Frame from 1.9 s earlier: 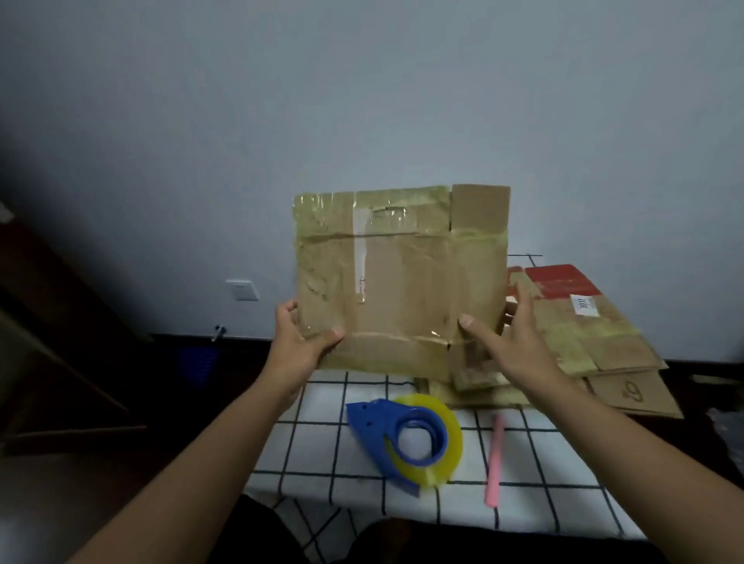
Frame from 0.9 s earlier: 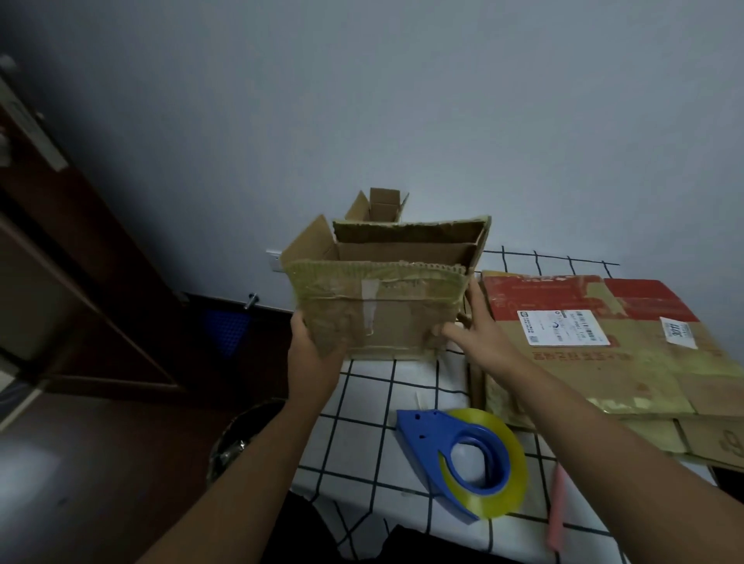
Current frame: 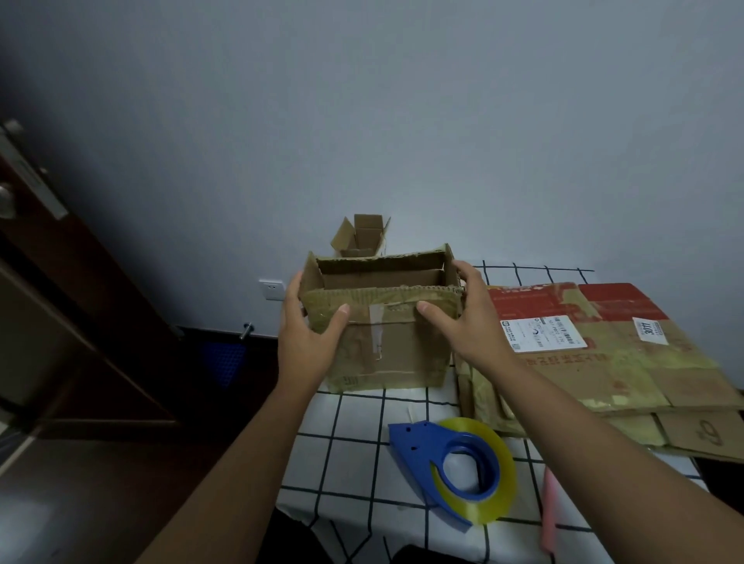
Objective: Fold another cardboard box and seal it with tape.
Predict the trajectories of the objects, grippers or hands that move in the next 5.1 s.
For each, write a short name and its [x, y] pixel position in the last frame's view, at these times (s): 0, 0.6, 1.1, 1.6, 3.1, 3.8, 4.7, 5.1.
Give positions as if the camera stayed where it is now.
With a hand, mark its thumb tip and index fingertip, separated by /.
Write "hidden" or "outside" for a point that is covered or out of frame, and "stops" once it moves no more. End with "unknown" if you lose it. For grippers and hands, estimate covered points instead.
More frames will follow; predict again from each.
brown cardboard box with old tape: [382, 326] [382, 325] [383, 321] [384, 322] [385, 326] [385, 333] [369, 332] [355, 342]
blue tape dispenser with yellow tape roll: [453, 467] [453, 467] [453, 467] [453, 467] [453, 467] [453, 467] [445, 454] [453, 449]
left hand: [344, 306]/[306, 268] [337, 293]/[329, 296] [346, 302]/[334, 291] [353, 312]/[344, 303] [337, 296]/[319, 288] [362, 307]/[349, 249] [355, 317]/[325, 281] [337, 322]/[303, 289]
right hand: [421, 302]/[451, 259] [410, 265]/[428, 238] [406, 270]/[418, 256] [398, 281]/[408, 271] [433, 305]/[437, 290] [446, 305]/[445, 291] [405, 498]/[435, 446] [424, 477]/[434, 435]

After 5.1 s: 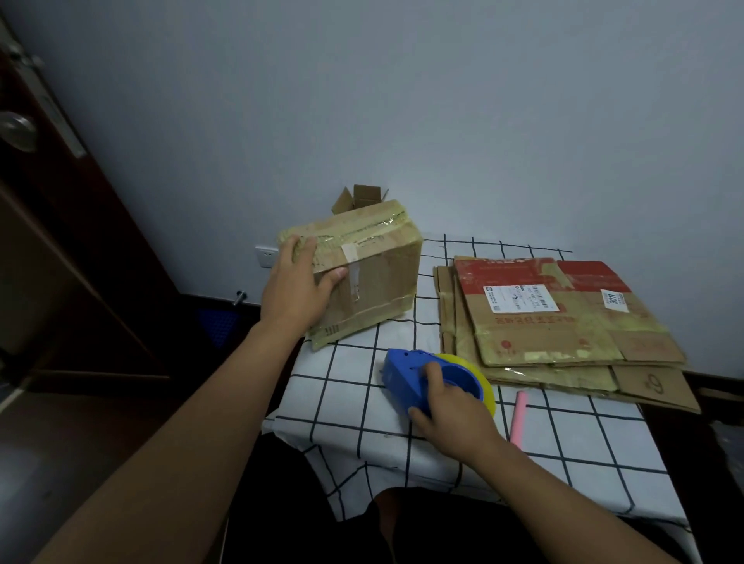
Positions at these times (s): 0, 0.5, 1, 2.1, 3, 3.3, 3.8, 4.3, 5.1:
brown cardboard box with old tape: [360, 272] [373, 278] [392, 310] stops
blue tape dispenser with yellow tape roll: [436, 386] [467, 316] [438, 231] [409, 251] [411, 248] [423, 231] [430, 218] [422, 214] [426, 234]
left hand: [340, 266]/[310, 237] [358, 270]/[331, 238] [378, 300]/[360, 261] [352, 254]/[356, 263] [353, 244]/[352, 262] [352, 238]/[347, 262] [347, 236]/[348, 256] [347, 238]/[350, 254] [337, 243]/[338, 256]
right hand: [410, 404]/[421, 371] [454, 349]/[471, 315] [450, 271]/[442, 218] [422, 270]/[414, 232] [415, 277]/[397, 218] [431, 260]/[424, 206] [415, 217]/[410, 176] [411, 212]/[404, 169] [411, 232]/[405, 193]

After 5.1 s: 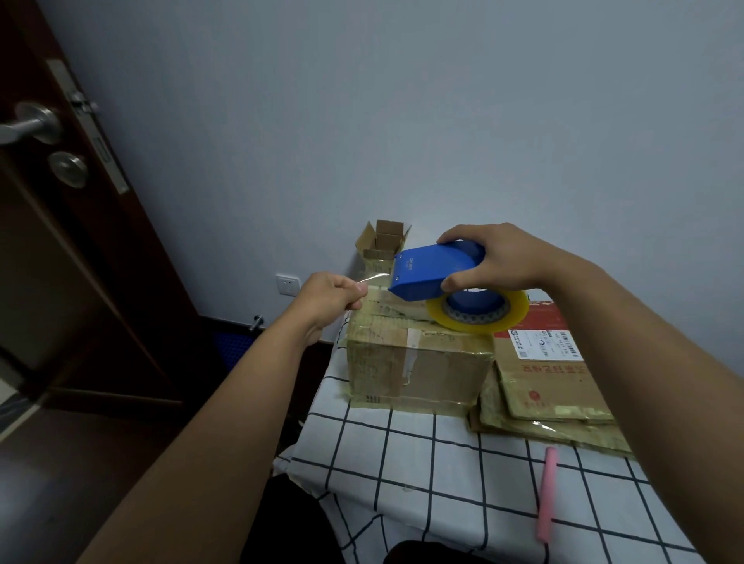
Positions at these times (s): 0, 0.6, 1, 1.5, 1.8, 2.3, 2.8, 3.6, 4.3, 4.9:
blue tape dispenser with yellow tape roll: [457, 283] [438, 292] [432, 293] [423, 295] [424, 297] [425, 295] [425, 299] [459, 298] [482, 298] [484, 300]
left hand: [365, 286]/[365, 299] [348, 301]/[350, 305] [341, 300]/[346, 309] [344, 311]/[350, 322] [340, 310]/[328, 300] [378, 325]/[369, 290] [378, 320]/[378, 302] [392, 331]/[380, 299] [395, 338]/[374, 301] [421, 353]/[398, 300]
right hand: [442, 281]/[435, 240] [418, 281]/[409, 250] [403, 287]/[397, 257] [394, 288]/[390, 258] [394, 286]/[392, 256] [396, 290]/[389, 253] [398, 290]/[386, 259] [431, 291]/[413, 263] [454, 288]/[434, 264] [450, 294]/[434, 265]

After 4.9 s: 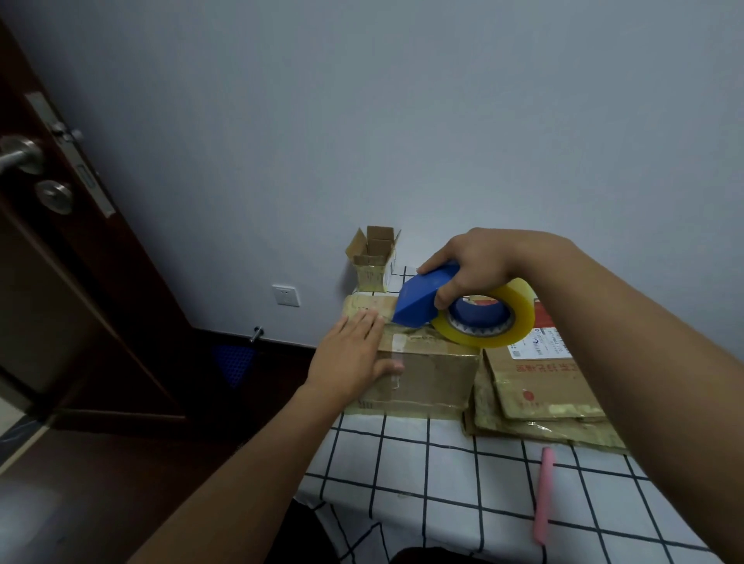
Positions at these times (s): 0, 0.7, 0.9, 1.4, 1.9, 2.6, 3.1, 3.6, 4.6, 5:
brown cardboard box with old tape: [409, 363] [389, 362] [391, 362] [389, 360] [392, 358] [394, 356] [397, 350] [381, 353] [381, 361] [382, 360]
blue tape dispenser with yellow tape roll: [465, 303] [441, 317] [448, 316] [480, 327] [484, 326] [497, 331] [521, 334] [501, 350] [543, 440] [543, 449]
left hand: [407, 359]/[383, 307] [404, 368]/[386, 310] [404, 366]/[390, 306] [402, 363]/[383, 306] [410, 357]/[404, 307] [428, 362]/[421, 309] [474, 380]/[435, 307] [438, 368]/[425, 309] [428, 400]/[428, 352] [439, 397]/[446, 352]
right hand: [429, 299]/[414, 270] [401, 301]/[398, 281] [411, 298]/[405, 281] [443, 308]/[434, 286] [451, 321]/[437, 282] [470, 320]/[455, 284] [497, 326]/[481, 285] [481, 339]/[470, 290] [534, 444]/[528, 372] [526, 453]/[520, 380]

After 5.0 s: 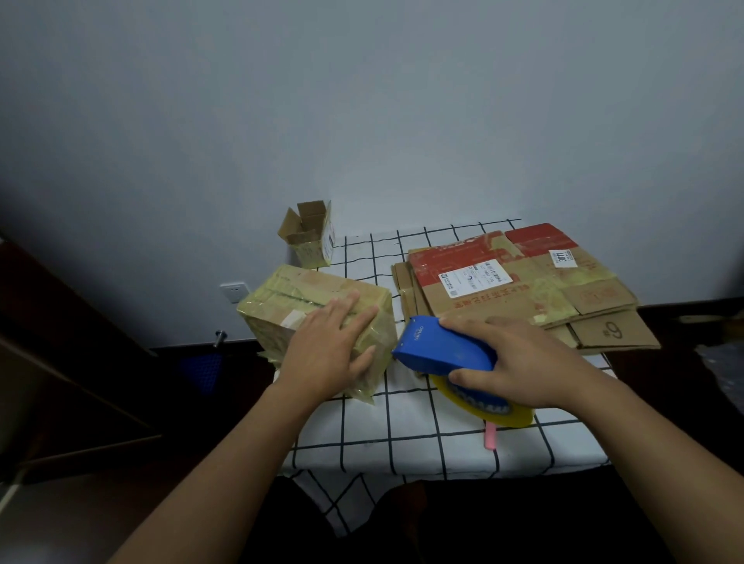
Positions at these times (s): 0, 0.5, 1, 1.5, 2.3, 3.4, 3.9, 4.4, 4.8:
brown cardboard box with old tape: [317, 326] [316, 325] [317, 325] [316, 327] [285, 310] [302, 309] [301, 309] [294, 305] [291, 304]
blue tape dispenser with yellow tape roll: [462, 364] [455, 360] [455, 359] [463, 380] [391, 397] [380, 418] [380, 418] [380, 418] [384, 412]
left hand: [375, 346]/[375, 304] [377, 347]/[387, 315] [378, 321]/[361, 290] [369, 318]/[356, 288] [294, 302]/[291, 270] [319, 340]/[305, 296] [318, 339]/[300, 293] [308, 336]/[296, 294] [305, 328]/[289, 288]
right hand: [448, 372]/[438, 311] [431, 354]/[416, 307] [423, 350]/[410, 309] [420, 370]/[422, 346] [389, 427]/[375, 369] [324, 332]/[330, 305] [320, 337]/[319, 310] [344, 351]/[353, 321] [381, 448]/[359, 394]

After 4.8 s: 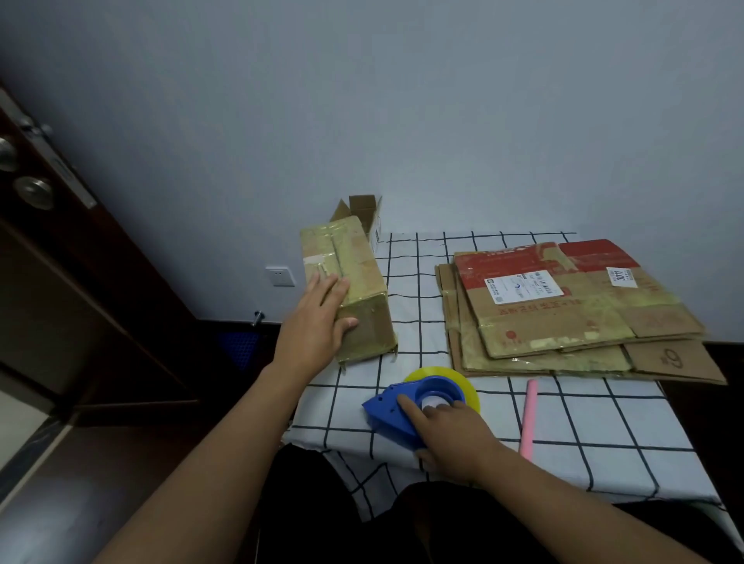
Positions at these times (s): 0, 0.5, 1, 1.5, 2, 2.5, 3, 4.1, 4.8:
brown cardboard box with old tape: [348, 287] [339, 283] [364, 310] stops
blue tape dispenser with yellow tape roll: [421, 406] [424, 285] [403, 270] [393, 263] [387, 267] [397, 259] [456, 284] [458, 311] [456, 316]
left hand: [354, 314]/[343, 274] [344, 314]/[338, 273] [353, 319]/[356, 278] [335, 279]/[353, 270] [327, 260]/[356, 264] [346, 267]/[359, 265] [324, 305]/[332, 315] [334, 319]/[332, 331] [356, 345]/[337, 316]
right hand: [414, 440]/[397, 386] [432, 344]/[435, 281] [413, 320]/[416, 276] [406, 308]/[400, 254] [397, 309]/[371, 236] [410, 284]/[379, 212] [454, 294]/[414, 246] [458, 321]/[420, 275] [459, 325]/[423, 277]

